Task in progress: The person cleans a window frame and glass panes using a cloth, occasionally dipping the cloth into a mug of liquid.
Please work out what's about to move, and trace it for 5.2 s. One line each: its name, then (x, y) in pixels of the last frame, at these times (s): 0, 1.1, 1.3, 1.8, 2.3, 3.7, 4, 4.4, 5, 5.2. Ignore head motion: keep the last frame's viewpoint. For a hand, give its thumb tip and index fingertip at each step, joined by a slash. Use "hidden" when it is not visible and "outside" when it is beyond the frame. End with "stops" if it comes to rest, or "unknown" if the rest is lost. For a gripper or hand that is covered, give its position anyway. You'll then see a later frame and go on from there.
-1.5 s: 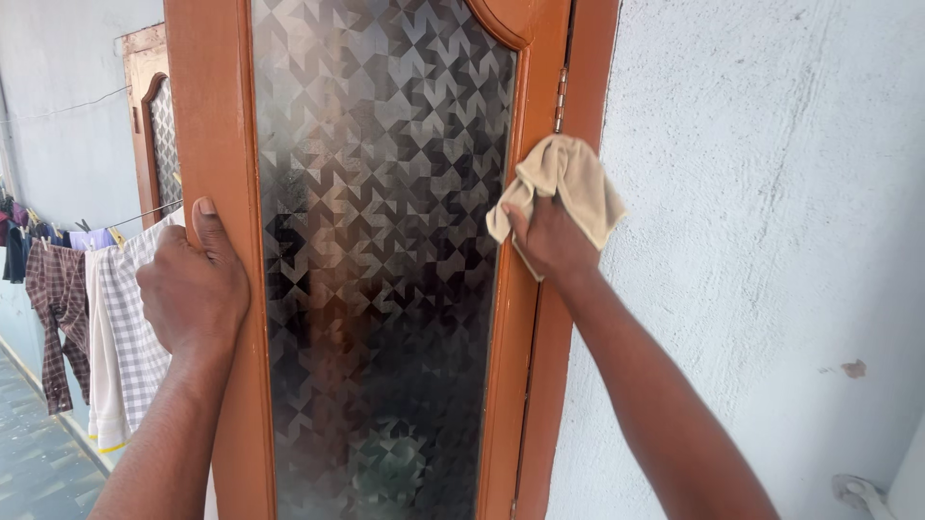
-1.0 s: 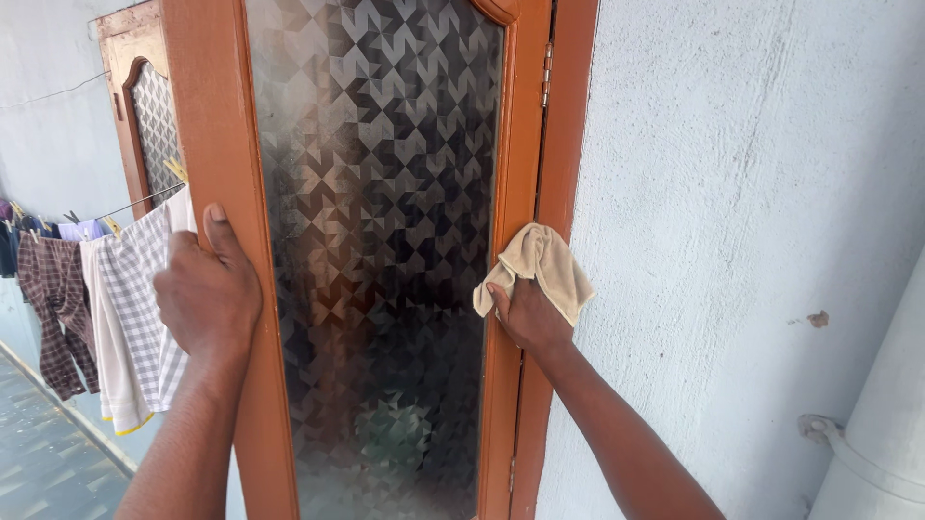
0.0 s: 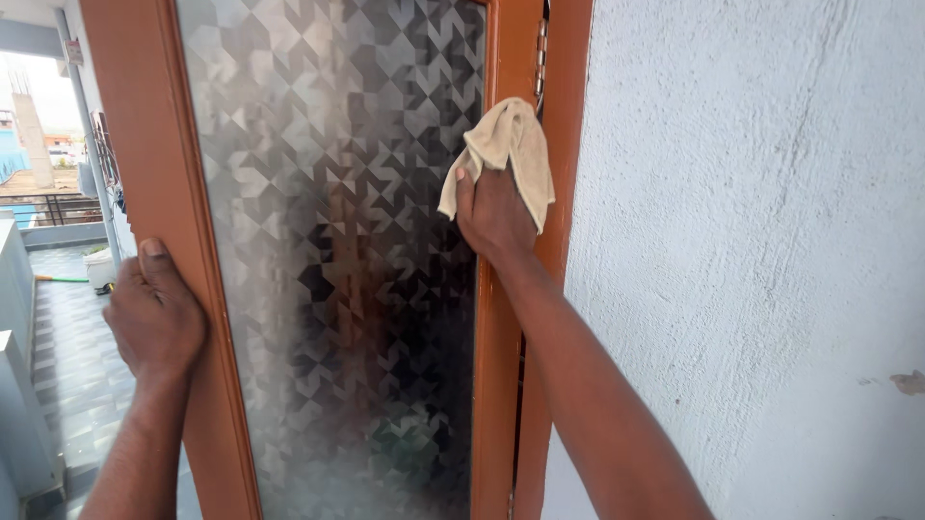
beige cleaning cloth: (504, 152) (498, 252) (497, 185) (496, 245) (494, 381) (384, 217) (352, 108) (225, 29) (120, 116) outside
wooden window shutter with patterned glass: (347, 231) (343, 290) (350, 285) (342, 278) (348, 279) (344, 302) (348, 306) (358, 295) (355, 302) (358, 289)
left hand: (152, 240)/(168, 271) (158, 374)/(185, 388) (157, 381)/(182, 389) (152, 391)/(186, 395) (157, 389)/(190, 397) (160, 380)/(186, 390) (157, 384)/(190, 394) (160, 382)/(195, 399) (166, 387)/(200, 406) (169, 384)/(201, 402)
right hand: (462, 169)/(483, 151) (457, 267)/(468, 247) (450, 201)/(476, 165) (450, 262)/(465, 246) (455, 392)/(470, 372) (391, 211)/(394, 174) (323, 115)/(346, 51) (181, 48)/outside (109, 171)/(31, 92) (50, 37)/outside

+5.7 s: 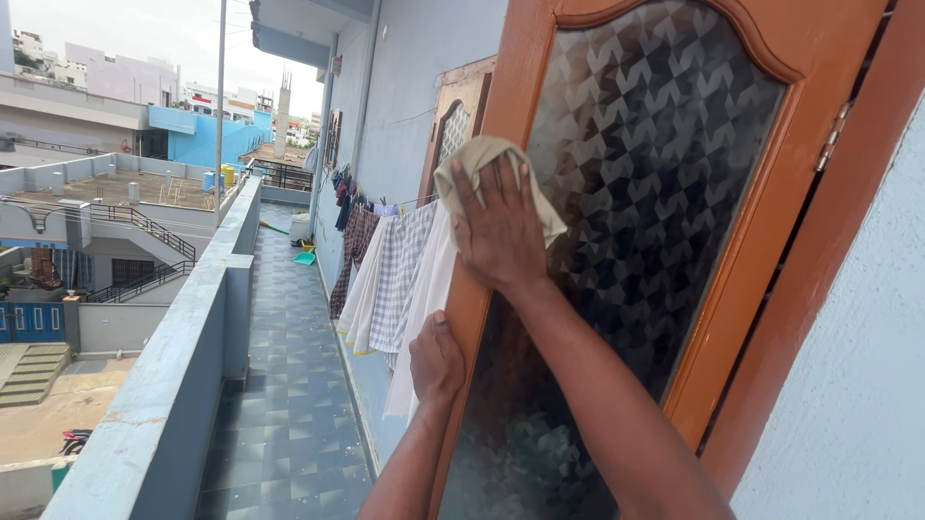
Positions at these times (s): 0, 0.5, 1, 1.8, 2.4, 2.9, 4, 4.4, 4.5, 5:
beige cleaning cloth: (494, 185) (479, 296) (465, 376) (469, 460) outside outside outside outside outside outside
wooden window shutter with patterned glass: (600, 282) (610, 271) (610, 267) (601, 392) (581, 496) outside (564, 505) stops
left hand: (440, 313)/(449, 329) (401, 318)/(447, 314) (393, 323)/(446, 346) (463, 369)/(465, 402) (468, 432)/(462, 450) (467, 450)/(468, 462) outside outside stops
right hand: (456, 213)/(460, 155) (438, 329)/(442, 278) (423, 409)/(427, 364) (418, 489)/(430, 454) outside outside outside outside outside outside

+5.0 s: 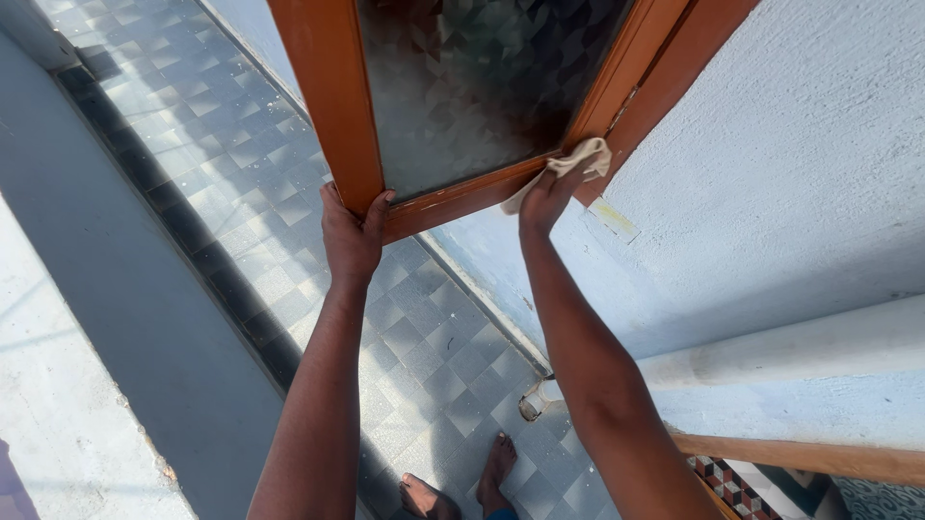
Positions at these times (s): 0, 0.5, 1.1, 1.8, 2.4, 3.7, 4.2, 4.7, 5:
beige cleaning cloth: (574, 163) (528, 187) (402, 237) (388, 221) (464, 203) (480, 211) (541, 188) (476, 195) (464, 219)
wooden window shutter with patterned glass: (480, 84) (477, 97) (487, 91) (475, 73) (480, 77) (475, 85) (468, 77) (473, 49) (466, 46)
right hand: (551, 171)/(584, 149) (515, 183)/(532, 180) (391, 248)/(378, 234) (387, 244)/(398, 208) (447, 245)/(452, 197) (486, 220)/(485, 193) (542, 201)/(552, 172) (481, 215)/(476, 196) (501, 205)/(491, 188)

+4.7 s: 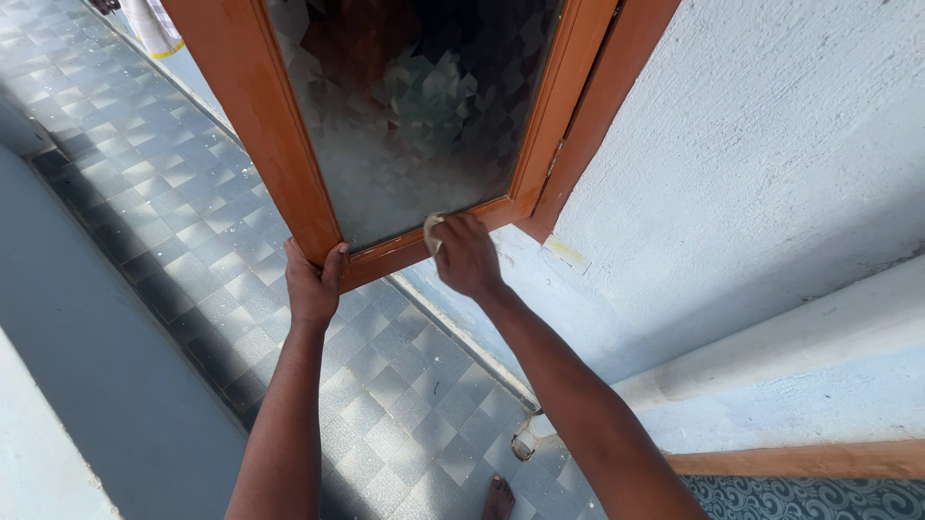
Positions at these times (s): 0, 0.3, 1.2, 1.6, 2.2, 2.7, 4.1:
beige cleaning cloth: (435, 231) (427, 254) (379, 257) (381, 292) (447, 241) (364, 264) (519, 85)
wooden window shutter with patterned glass: (415, 104) (408, 102) (419, 102) (433, 95) (431, 94) (421, 102) outside
left hand: (344, 245)/(323, 241) (340, 244)/(318, 243) (341, 244)/(321, 240) (346, 246)/(323, 238) (346, 244)/(320, 239) (341, 245)/(316, 239) outside
right hand: (442, 249)/(435, 232) (461, 238)/(449, 223) (389, 273)/(375, 260) (385, 279)/(393, 267) (470, 223)/(463, 214) (373, 286)/(362, 267) (524, 113)/(527, 65)

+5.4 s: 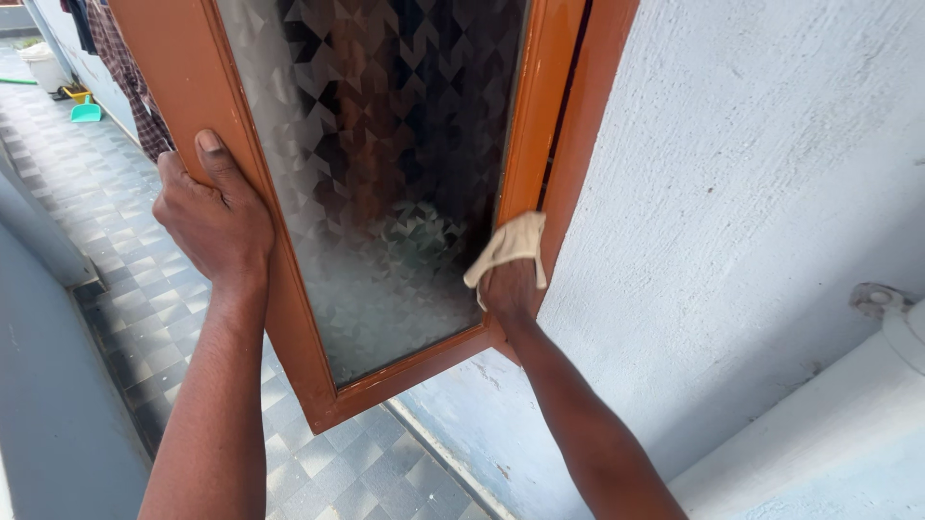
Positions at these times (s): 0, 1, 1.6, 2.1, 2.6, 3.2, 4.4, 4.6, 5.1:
beige cleaning cloth: (509, 250) (506, 166) outside (477, 166) (466, 291) (405, 353) (443, 204) (421, 111) (357, 355)
wooden window shutter with patterned glass: (383, 152) (375, 101) (377, 103) (383, 135) (384, 142) (381, 169) (365, 179) (371, 175) (382, 171)
left hand: (203, 135)/(217, 171) (198, 137)/(204, 181) (196, 134)/(207, 171) (205, 139)/(216, 179) (205, 142)/(217, 183) (194, 139)/(211, 175) (180, 143)/(196, 186) (180, 141)/(196, 185) (167, 129)/(185, 166)
right hand: (493, 257)/(501, 236) (487, 176)/(511, 146) outside (437, 191)/(474, 166) (433, 296)/(475, 284) (378, 354)/(412, 345) (446, 227)/(455, 206) (386, 192)/(395, 140) (351, 381)/(329, 360)

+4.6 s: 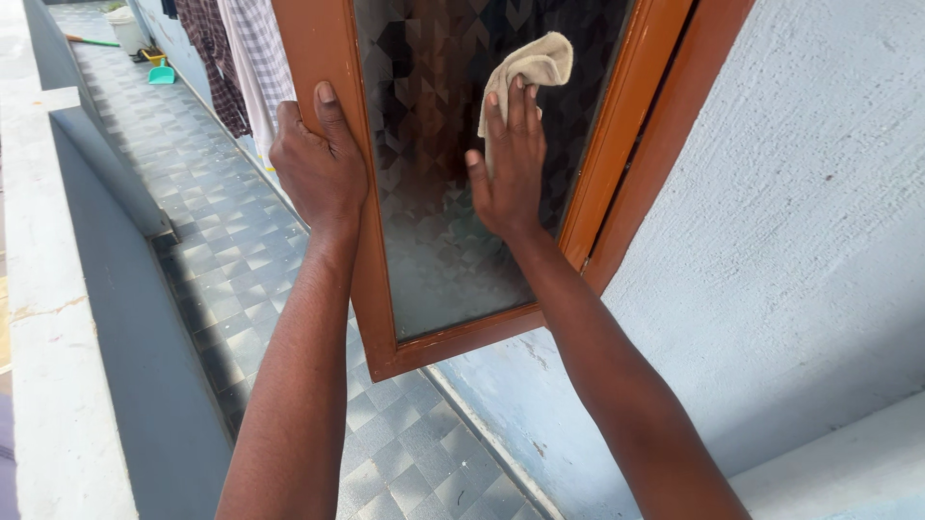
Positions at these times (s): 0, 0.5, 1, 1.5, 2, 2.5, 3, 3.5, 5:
beige cleaning cloth: (526, 77) (424, 311) (487, 287) (529, 98) (522, 164) outside (570, 66) outside outside
wooden window shutter with patterned glass: (474, 133) (486, 129) (479, 132) (478, 105) (482, 82) (487, 44) (477, 45) outside (498, 42)
left hand: (325, 86)/(324, 129) (319, 73)/(319, 111) (318, 87)/(320, 117) (322, 93)/(320, 131) (320, 94)/(317, 135) (316, 94)/(310, 130) (313, 107)/(308, 141) (319, 114)/(309, 142) (300, 103)/(315, 141)
right hand: (483, 151)/(498, 103) (416, 334)/(399, 312) (466, 311)/(466, 285) (455, 162)/(498, 102) (476, 203)/(497, 156) outside (508, 110)/(547, 52) outside (342, 114)/(343, 5)

